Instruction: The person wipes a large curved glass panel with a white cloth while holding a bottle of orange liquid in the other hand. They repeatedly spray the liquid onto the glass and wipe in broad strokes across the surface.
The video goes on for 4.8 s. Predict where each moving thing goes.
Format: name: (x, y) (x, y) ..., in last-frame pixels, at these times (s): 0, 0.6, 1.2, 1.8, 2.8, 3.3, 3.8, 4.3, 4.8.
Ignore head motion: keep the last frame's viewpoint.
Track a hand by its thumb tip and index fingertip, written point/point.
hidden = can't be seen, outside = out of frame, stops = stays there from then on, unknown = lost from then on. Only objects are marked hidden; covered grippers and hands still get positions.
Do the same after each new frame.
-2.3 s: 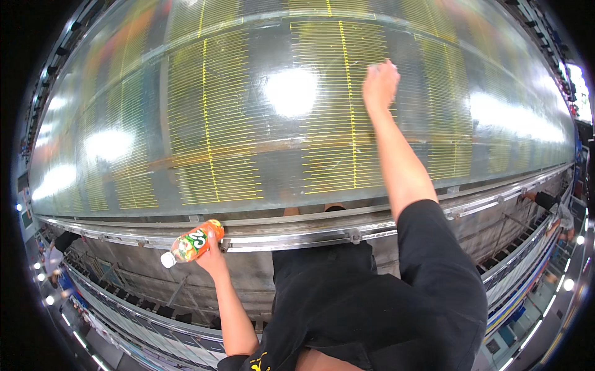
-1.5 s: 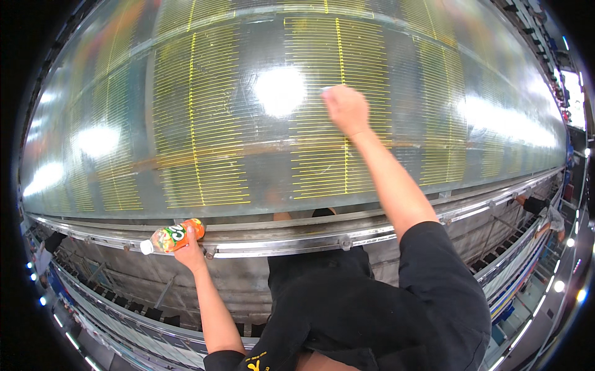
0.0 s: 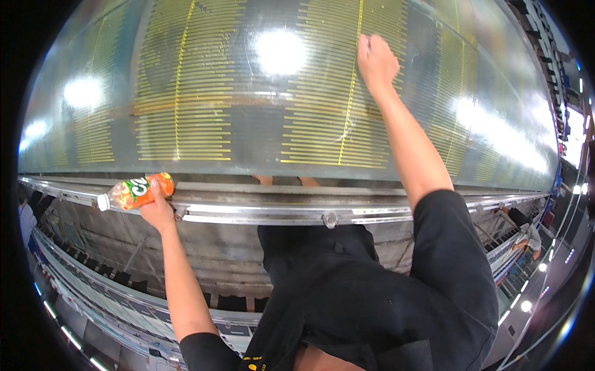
plastic bottle of orange liquid: (137, 192) (136, 199) (136, 199) (138, 195) (141, 200) (137, 193) (177, 257) (246, 300) (190, 279)
white cloth: (366, 42) (338, 131) (354, 143) (330, 64) (246, 61) (354, 136) (384, 106) (407, 10) (311, 117)
left hand: (154, 180)/(153, 180) (151, 186)/(151, 188) (151, 187)/(152, 190) (154, 183)/(153, 184) (155, 187)/(155, 191) (151, 180)/(152, 185) (190, 243)/(178, 239) (252, 288)/(245, 291) (199, 268)/(194, 267)
right hand: (362, 38)/(366, 48) (331, 128)/(341, 137) (347, 144)/(354, 146) (325, 62)/(333, 71) (239, 64)/(247, 59) (355, 149)/(354, 140) (378, 119)/(384, 108) (404, 18)/(407, 8) (324, 131)/(315, 114)

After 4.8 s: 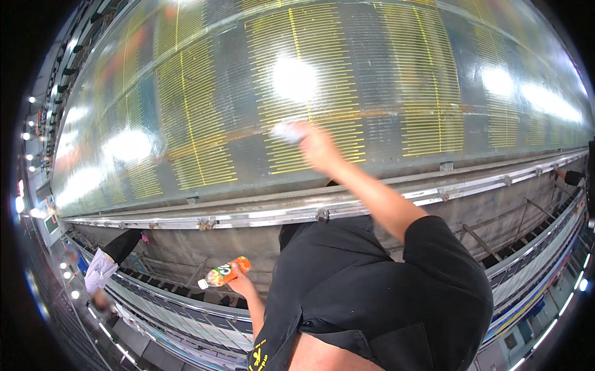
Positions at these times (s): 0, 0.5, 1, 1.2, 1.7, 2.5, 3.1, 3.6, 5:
plastic bottle of orange liquid: (225, 273) (180, 257) (167, 203) (182, 195) (175, 182) (132, 208) (137, 212) (141, 213) (144, 209)
white cloth: (287, 133) (270, 160) (219, 147) (242, 163) (248, 134) (189, 141) (186, 151) (191, 162) (166, 105)
left hand: (232, 263)/(230, 264) (186, 249)/(183, 247) (176, 214)/(172, 205) (184, 207)/(187, 200) (176, 192)/(176, 188) (139, 210)/(136, 206) (142, 208)/(142, 206) (145, 207)/(145, 207) (149, 203)/(148, 205)
right hand: (302, 141)/(290, 129) (283, 166)/(273, 155) (232, 149)/(235, 138) (248, 145)/(245, 131) (247, 115)/(247, 109) (187, 140)/(189, 120) (197, 161)/(181, 149) (204, 168)/(188, 159) (175, 114)/(166, 105)

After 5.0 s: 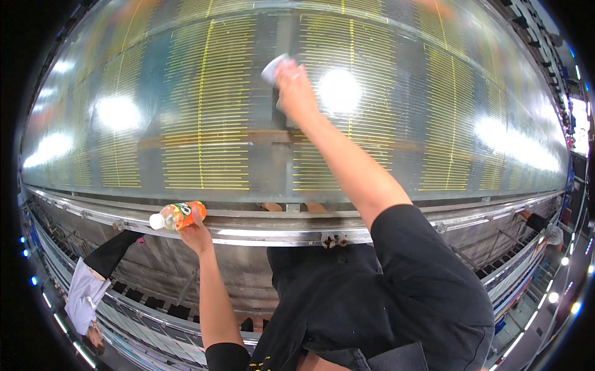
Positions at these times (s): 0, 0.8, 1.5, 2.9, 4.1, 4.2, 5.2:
plastic bottle of orange liquid: (179, 215) (175, 211) (176, 218) (170, 260) (125, 210) stops
white cloth: (276, 70) (349, 79) (294, 180) (386, 143) (223, 83) (221, 70) (269, 60)
left hand: (193, 208)/(184, 208) (189, 202)/(184, 204) (189, 210)/(183, 209) (177, 253)/(174, 245) (132, 203)/(129, 199) (131, 202)/(128, 197) (133, 199)/(124, 195)
right hand: (286, 87)/(276, 69) (348, 98)/(347, 78) (312, 189)/(297, 177) (373, 160)/(386, 141) (221, 107)/(221, 86) (216, 90)/(217, 69) (262, 68)/(262, 55)

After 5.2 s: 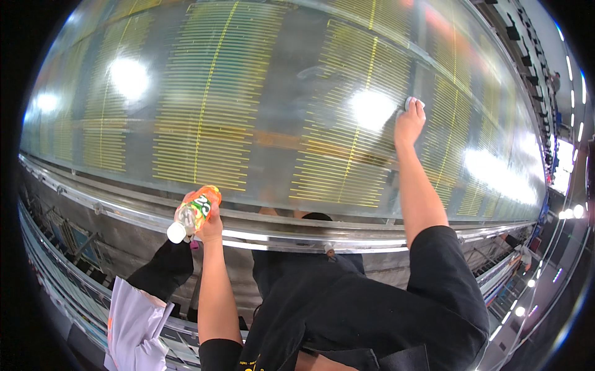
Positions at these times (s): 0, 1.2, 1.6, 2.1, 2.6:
white cloth: (411, 104) (313, 89) (366, 92) (315, 97) (310, 100)
right hand: (401, 106)/(404, 95) (312, 112)/(311, 101) (355, 112)/(360, 97) (316, 117)/(313, 109) (301, 118)/(305, 115)

